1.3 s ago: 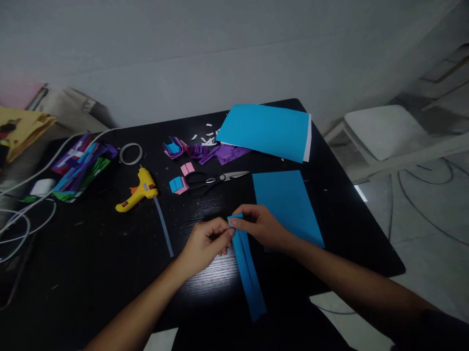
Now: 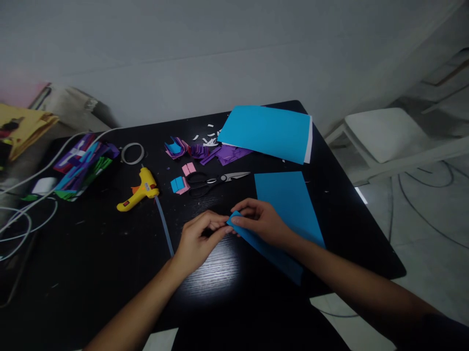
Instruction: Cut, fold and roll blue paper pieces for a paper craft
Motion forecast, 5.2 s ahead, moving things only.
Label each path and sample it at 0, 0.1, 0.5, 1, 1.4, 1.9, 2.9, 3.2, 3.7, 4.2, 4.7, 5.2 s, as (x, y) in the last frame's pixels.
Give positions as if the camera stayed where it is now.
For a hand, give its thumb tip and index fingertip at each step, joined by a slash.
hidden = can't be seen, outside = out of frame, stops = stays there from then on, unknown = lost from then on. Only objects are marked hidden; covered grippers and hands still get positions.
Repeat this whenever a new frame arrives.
folded blue paper strip: (265, 249) (265, 250) (265, 255) (264, 258) (264, 257) (264, 258) (262, 262) (261, 261) (264, 258) (254, 245) (252, 244) (243, 237)
left hand: (230, 229)/(229, 223) (229, 228)/(229, 224) (229, 225)/(229, 225) (229, 224)/(229, 225) (226, 224)/(227, 230) (222, 222)/(223, 231) (226, 226)/(225, 234) (223, 224)/(223, 232) (226, 224)/(225, 232) (216, 216)/(215, 226) (223, 221)/(220, 231) (221, 218)/(216, 231)
right hand: (232, 221)/(231, 213) (232, 221)/(232, 213) (232, 224)/(233, 215) (231, 224)/(234, 215) (232, 224)/(234, 215) (231, 222)/(233, 214) (229, 224)/(232, 228) (227, 226)/(226, 234) (226, 230)/(229, 239) stops

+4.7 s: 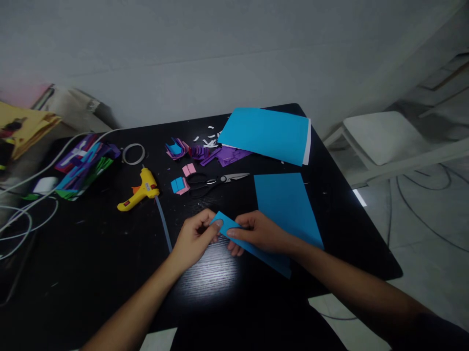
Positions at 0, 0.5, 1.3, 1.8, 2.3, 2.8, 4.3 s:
folded blue paper strip: (251, 244) (242, 237) (239, 236) (237, 235) (236, 234) (236, 235) (225, 229)
left hand: (222, 221)/(219, 231) (220, 218)/(215, 231) (229, 226)/(223, 241) (232, 230)/(224, 243) (232, 229)/(224, 241) (229, 227)/(221, 241) (227, 227)/(218, 244)
right hand: (225, 233)/(228, 241) (226, 233)/(229, 240) (228, 232)/(224, 243) (229, 232)/(223, 248) (228, 233)/(222, 247) (229, 233)/(223, 250) (230, 235)/(225, 250)

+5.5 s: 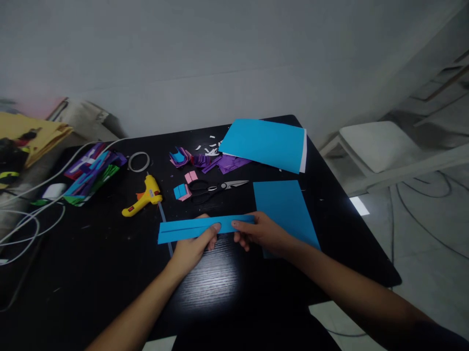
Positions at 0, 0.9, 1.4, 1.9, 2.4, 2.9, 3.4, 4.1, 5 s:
folded blue paper strip: (208, 228) (215, 214) (212, 212) (231, 242) (239, 247) (236, 243) (231, 260) (240, 269) (242, 273)
left hand: (220, 223)/(213, 240) (197, 212)/(192, 232) (190, 210)/(183, 225) (213, 221)/(206, 242) (221, 224)/(213, 243) (227, 228)/(219, 239) (229, 231)/(222, 244) (230, 239)/(224, 248) (231, 242)/(227, 249)
right hand: (231, 222)/(234, 236) (237, 213)/(241, 229) (237, 213)/(244, 225) (230, 245)/(232, 252) (228, 241)/(232, 248) (227, 235)/(236, 243) (230, 234)/(228, 237) (230, 238)/(227, 241) (232, 241)/(225, 244)

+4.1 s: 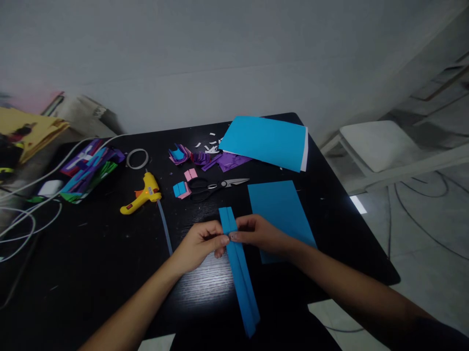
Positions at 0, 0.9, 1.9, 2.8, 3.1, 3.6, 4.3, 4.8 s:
folded blue paper strip: (239, 268) (242, 272) (241, 276) (239, 281) (240, 282) (238, 282) (239, 279) (241, 275)
left hand: (230, 238)/(224, 246) (231, 240)/(226, 248) (232, 245)/(226, 256) (232, 250)/(225, 259) (232, 251)/(225, 260) (232, 250)/(224, 259) (233, 249)/(226, 259) (232, 246)/(226, 256)
right hand: (230, 237)/(226, 239) (231, 239)/(224, 242) (231, 236)/(227, 237) (231, 225)/(235, 231) (231, 223)/(236, 229) (233, 217)/(239, 230) (230, 223)/(236, 233) (229, 229)/(231, 233)

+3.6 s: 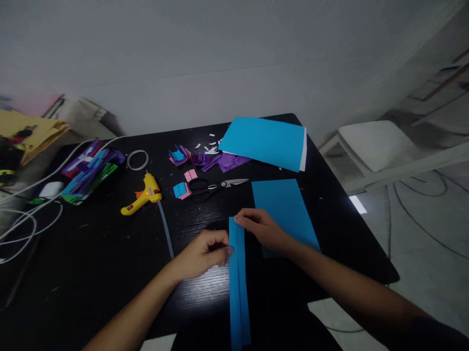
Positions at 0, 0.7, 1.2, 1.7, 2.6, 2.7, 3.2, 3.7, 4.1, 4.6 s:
folded blue paper strip: (239, 282) (239, 279) (241, 274) (241, 271) (237, 251) (237, 248) (234, 242) stops
left hand: (232, 250)/(225, 259) (233, 249)/(227, 258) (233, 246)/(227, 256) (232, 243)/(226, 254) (226, 228)/(217, 243) (225, 226)/(216, 242) (223, 224)/(214, 240) (221, 222)/(213, 238) (228, 235)/(223, 246) (228, 234)/(223, 246)
right hand: (233, 217)/(239, 230) (230, 223)/(237, 233) (229, 229)/(231, 233) (229, 232)/(229, 237) (227, 237)/(237, 246) (227, 238)/(241, 246) (226, 240)/(241, 247) (227, 236)/(230, 246) (229, 241)/(226, 247) (229, 243)/(221, 244)

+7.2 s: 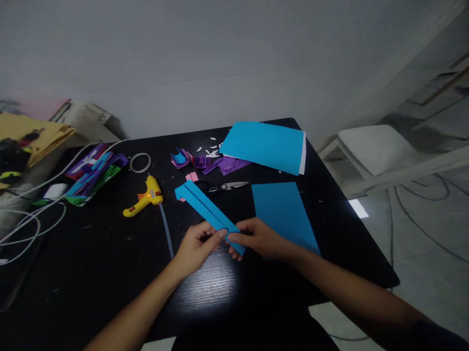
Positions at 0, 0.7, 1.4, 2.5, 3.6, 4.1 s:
folded blue paper strip: (214, 217) (202, 212) (191, 210) (207, 218) (209, 218) (213, 221)
left hand: (225, 231)/(216, 244) (221, 229)/(216, 243) (214, 224)/(209, 240) (228, 236)/(220, 250) (227, 234)/(222, 244) (218, 224)/(214, 234)
right hand: (227, 237)/(228, 246) (228, 231)/(228, 242) (230, 230)/(233, 237) (230, 238)/(231, 227) (229, 237)/(232, 238) (228, 241)/(235, 241)

